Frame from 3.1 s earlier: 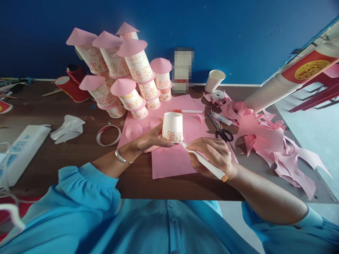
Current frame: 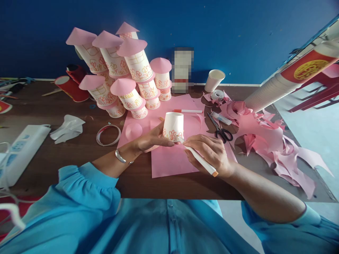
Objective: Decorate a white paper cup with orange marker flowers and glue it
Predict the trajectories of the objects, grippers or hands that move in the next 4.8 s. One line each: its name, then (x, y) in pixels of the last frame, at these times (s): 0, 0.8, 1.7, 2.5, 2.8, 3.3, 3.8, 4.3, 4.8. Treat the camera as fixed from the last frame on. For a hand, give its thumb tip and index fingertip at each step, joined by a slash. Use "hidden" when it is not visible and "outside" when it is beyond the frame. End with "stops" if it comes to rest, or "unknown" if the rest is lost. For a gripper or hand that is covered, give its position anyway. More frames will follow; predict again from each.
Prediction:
white marker with orange end: (199, 159) (202, 160) (199, 160) (201, 137) (200, 127) (197, 131) (197, 130) (206, 154) (201, 155)
left hand: (175, 146)/(183, 117) (174, 146)/(182, 123) (174, 146)/(182, 124) (175, 143)/(180, 119) (172, 145)/(182, 125) (178, 148)/(182, 120) (178, 146)/(182, 124) (177, 141)/(179, 119) (178, 142)/(175, 116)
right hand: (188, 149)/(183, 146) (189, 150)/(186, 150) (187, 150)/(184, 152) (190, 139)/(187, 128) (181, 143)/(190, 118) (182, 144)/(189, 122) (180, 145)/(188, 118) (194, 146)/(189, 140) (191, 148)/(186, 145)

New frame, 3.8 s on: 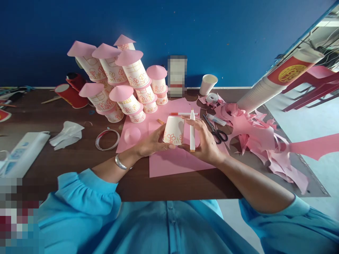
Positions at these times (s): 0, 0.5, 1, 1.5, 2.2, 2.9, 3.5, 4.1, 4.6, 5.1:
white paper cup with drawn flowers: (174, 131) (171, 128) (169, 127) (167, 125) (168, 125) (169, 126) stops
white marker with orange end: (192, 131) (201, 154) (196, 155) (195, 155) (191, 152) stops
left hand: (175, 148)/(179, 126) (174, 143)/(176, 122) (175, 144)/(172, 119) (176, 140)/(171, 117) (177, 139)/(168, 118) (177, 140)/(169, 118) stops
right hand: (177, 146)/(183, 121) (190, 147)/(185, 141) (187, 149)/(182, 146) (186, 149)/(181, 146) (184, 148)/(178, 144) (182, 148)/(178, 144) (183, 148)/(177, 144) (183, 148)/(175, 143) (182, 148)/(176, 144) (183, 146)/(179, 141)

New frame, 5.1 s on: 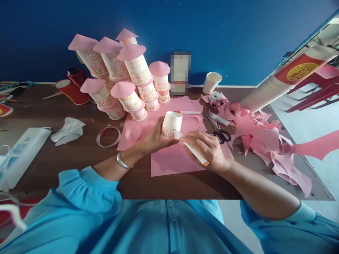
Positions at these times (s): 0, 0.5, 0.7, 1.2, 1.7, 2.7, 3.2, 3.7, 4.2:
white marker with orange end: (193, 150) (192, 151) (193, 153) (194, 152) (193, 152) (195, 150) (194, 152) (196, 153) (198, 144)
left hand: (181, 141)/(171, 118) (180, 141)/(171, 119) (180, 140)/(171, 119) (178, 138)/(173, 117) (179, 140)/(172, 118) (179, 141)/(174, 117) (178, 140)/(173, 118) (178, 140)/(172, 118) (173, 136)/(173, 116)
right hand: (185, 145)/(181, 139) (185, 146)/(180, 142) (184, 147)/(179, 142) (187, 146)/(182, 143) (185, 147)/(180, 143) (187, 145)/(182, 140) (186, 147)/(180, 143) (187, 148)/(182, 144) (189, 143)/(186, 133)

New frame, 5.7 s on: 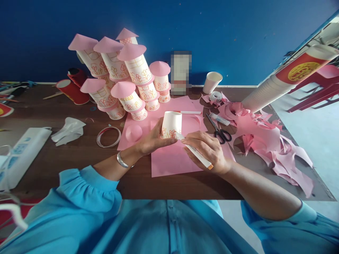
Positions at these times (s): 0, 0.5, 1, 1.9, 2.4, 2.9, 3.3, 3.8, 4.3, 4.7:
white marker with orange end: (195, 151) (196, 150) (195, 152) (195, 153) (194, 153) (194, 154) (201, 146) (196, 146) (194, 151) (200, 149)
right hand: (186, 147)/(181, 143) (187, 146)/(182, 140) (187, 147)/(181, 143) (186, 148)/(182, 144) (186, 148)/(181, 144) (185, 149)/(181, 146) (192, 143)/(188, 135) (188, 145)/(184, 136) (185, 150)/(180, 143) (190, 146)/(185, 139)

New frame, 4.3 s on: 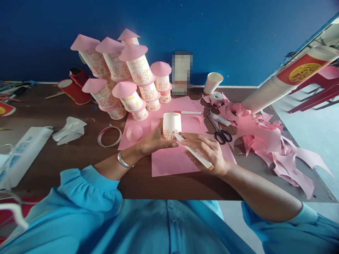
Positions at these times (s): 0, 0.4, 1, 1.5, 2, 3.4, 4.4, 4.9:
left hand: (179, 145)/(177, 117) (178, 138)/(178, 122) (179, 141)/(177, 124) (180, 144)/(177, 121) (180, 143)/(178, 121) (180, 143)/(177, 123) (181, 146)/(176, 126) (182, 146)/(177, 125)

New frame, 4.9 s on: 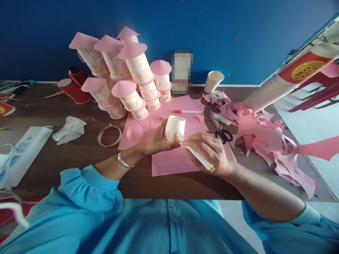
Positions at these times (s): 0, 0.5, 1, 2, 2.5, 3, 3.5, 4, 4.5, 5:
white marker with orange end: (197, 155) (199, 156) (198, 153) (199, 151) (199, 153) (200, 156) (205, 137) (197, 145) (198, 152) (195, 155)
left hand: (182, 146)/(177, 124) (181, 143)/(176, 121) (178, 140)/(176, 116) (180, 142)/(179, 117) (179, 142)/(178, 115) (179, 142)/(178, 115) (178, 141)/(176, 118) (180, 141)/(181, 119) (181, 140)/(177, 121) (182, 144)/(178, 122)
right hand: (189, 149)/(182, 143) (189, 150)/(184, 146) (189, 149)/(185, 145) (190, 146)/(185, 141) (190, 147)/(184, 142) (190, 150)/(185, 146) (195, 136)/(192, 126) (190, 144)/(184, 134) (189, 149)/(184, 144) (187, 151)/(184, 149)

